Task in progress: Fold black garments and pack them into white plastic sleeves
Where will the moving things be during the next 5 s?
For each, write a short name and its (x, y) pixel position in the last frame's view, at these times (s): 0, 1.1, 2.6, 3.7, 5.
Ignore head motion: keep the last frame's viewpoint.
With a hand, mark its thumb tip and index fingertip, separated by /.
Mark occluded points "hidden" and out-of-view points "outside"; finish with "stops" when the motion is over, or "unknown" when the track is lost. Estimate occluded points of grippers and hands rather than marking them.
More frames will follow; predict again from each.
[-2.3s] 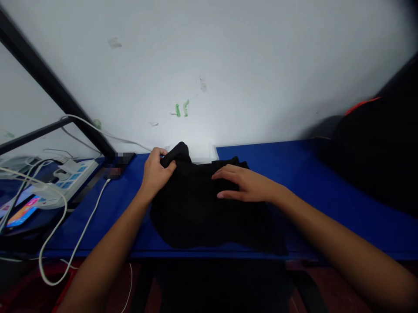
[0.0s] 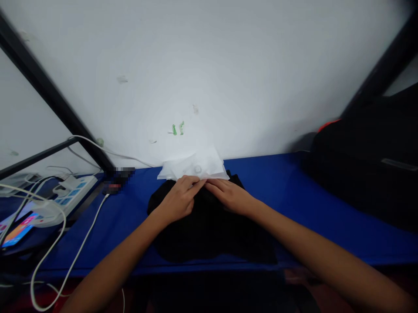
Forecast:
black garment: (208, 195) (209, 210) (225, 176) hidden hidden
black garment: (206, 235) (206, 235) (206, 235) (206, 235) (208, 219)
white plastic sleeve: (195, 167) (209, 185) (208, 178) (205, 189) (236, 159)
left hand: (190, 194)/(208, 179) (204, 214)/(222, 192) (194, 193)/(201, 194) (201, 200)/(208, 201) (184, 237)/(193, 220)
right hand: (213, 196)/(200, 185) (209, 204)/(207, 202) (205, 193)/(200, 194) (219, 188)/(206, 178) (251, 236)/(229, 219)

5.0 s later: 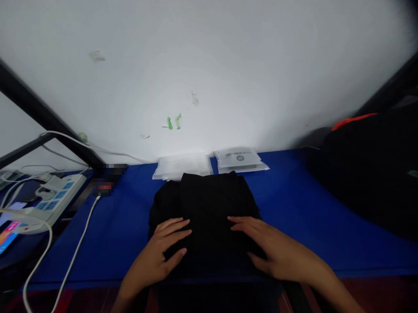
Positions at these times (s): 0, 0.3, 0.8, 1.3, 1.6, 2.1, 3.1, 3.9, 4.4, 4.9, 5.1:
black garment: (209, 228) (213, 226) (212, 194) (213, 200) (205, 199) (205, 200) (214, 199) (215, 193) (228, 198) (232, 213) (234, 213)
left hand: (184, 248)/(193, 230) (181, 232)/(188, 228) (188, 182)/(189, 172) (183, 208)/(186, 205) (167, 193)/(167, 187) (168, 212)/(170, 203) (202, 211)/(207, 189) (187, 186)/(186, 177) (216, 200)/(225, 195) (173, 174)/(176, 172) (174, 176)/(176, 174)
right hand: (254, 249)/(232, 230) (260, 222)/(249, 219) (234, 175)/(228, 170) (251, 206)/(246, 206) (245, 203)/(238, 201) (250, 205)/(238, 203) (249, 201)/(242, 193) (253, 200)/(246, 192) (247, 210)/(238, 185) (264, 224)/(241, 217) (263, 226)/(245, 220)

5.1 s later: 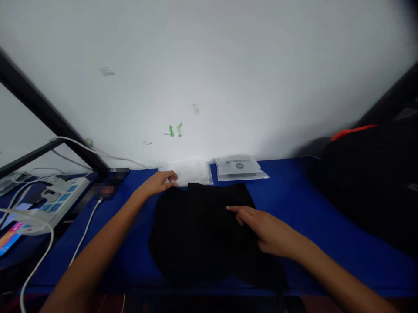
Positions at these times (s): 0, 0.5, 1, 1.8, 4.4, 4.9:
black garment: (232, 223) (232, 221) (213, 219) (216, 211) hidden hidden
white plastic sleeve: (185, 172) (185, 170) (198, 189) (198, 191) (199, 193) (211, 198)
left hand: (174, 183)/(176, 181) (172, 178)/(178, 177) (198, 218)/(213, 195) (199, 215)/(213, 194) (190, 204)/(199, 202) (193, 215)/(200, 215)
right hand: (261, 238)/(242, 231) (258, 229)/(226, 213) (221, 214)/(209, 205) (223, 214)/(212, 203) unknown

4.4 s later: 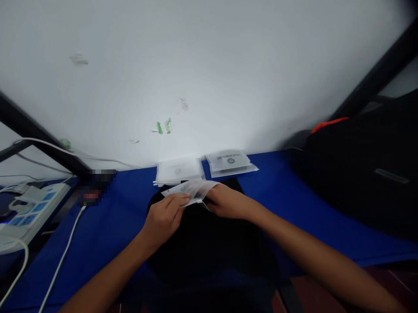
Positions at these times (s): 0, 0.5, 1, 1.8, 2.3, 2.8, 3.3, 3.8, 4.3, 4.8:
black garment: (210, 245) (210, 245) (210, 245) (210, 245) (210, 245) (201, 221) (207, 204) (199, 205) (200, 199) (198, 199)
white plastic sleeve: (191, 191) (204, 196) (202, 196) (225, 156) (230, 156) stops
left hand: (183, 203)/(192, 201) (187, 214)/(194, 214) (175, 210)/(184, 210) (177, 251)/(176, 246) (165, 255)/(168, 258) (166, 207)/(168, 203) (181, 192)/(181, 189) (164, 199)/(162, 190) (159, 220)/(163, 208) (159, 222)/(154, 219)

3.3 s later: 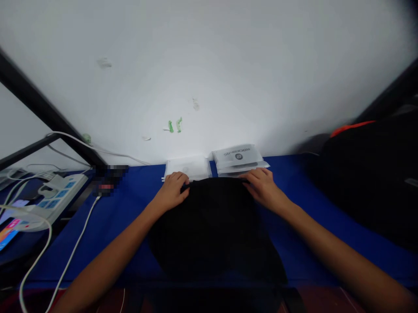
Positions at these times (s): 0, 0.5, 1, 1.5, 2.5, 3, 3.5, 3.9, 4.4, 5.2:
black garment: (214, 200) (206, 200) (207, 194) (205, 194) (208, 193) (208, 191) (221, 195) (222, 195) (228, 196) (235, 212)
left hand: (188, 189)/(189, 186) (172, 194)/(170, 186) (166, 213)/(170, 203) (166, 216)/(161, 212) (167, 205)/(164, 198) (169, 201)/(165, 198) (193, 222)/(197, 212) (194, 213)/(201, 208) (201, 187)/(203, 184) (173, 177)/(178, 178)
right hand: (247, 184)/(239, 181) (243, 207)/(235, 208) (240, 211)/(234, 211) (243, 207)/(237, 207) (246, 206)/(239, 204) (247, 205)/(240, 204) (247, 205)/(241, 204) (246, 208)/(239, 201) (247, 219)/(237, 210) (252, 230)/(225, 206)

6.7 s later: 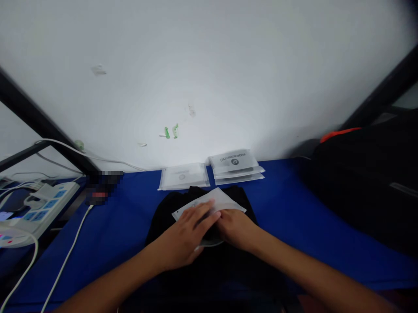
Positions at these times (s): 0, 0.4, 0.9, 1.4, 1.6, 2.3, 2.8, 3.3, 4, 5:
black garment: (213, 231) (212, 215) hidden hidden hidden hidden hidden hidden hidden hidden
black garment: (216, 271) (216, 271) (216, 271) (216, 271) (216, 271) (216, 271) (210, 241) (208, 238) (214, 213) (203, 214)
white plastic sleeve: (210, 209) (206, 209) (215, 208) (205, 223) (203, 211) (241, 160) stops
left hand: (200, 242)/(219, 215) (195, 227)/(205, 227) (192, 227)/(202, 232) (180, 238)/(192, 241) (170, 228)/(173, 222) (164, 287)/(179, 253) (160, 277)/(162, 279) (161, 268)/(158, 269) (191, 196)/(193, 187) (166, 207)/(168, 203)
right hand: (211, 222)/(209, 221) (215, 230)/(209, 216) (210, 227)/(204, 226) (222, 230)/(210, 211) (231, 208)/(213, 200) (247, 184)/(239, 170) (269, 285)/(260, 282) (266, 259)/(257, 258) (241, 194)/(231, 188) (244, 223)/(240, 225)

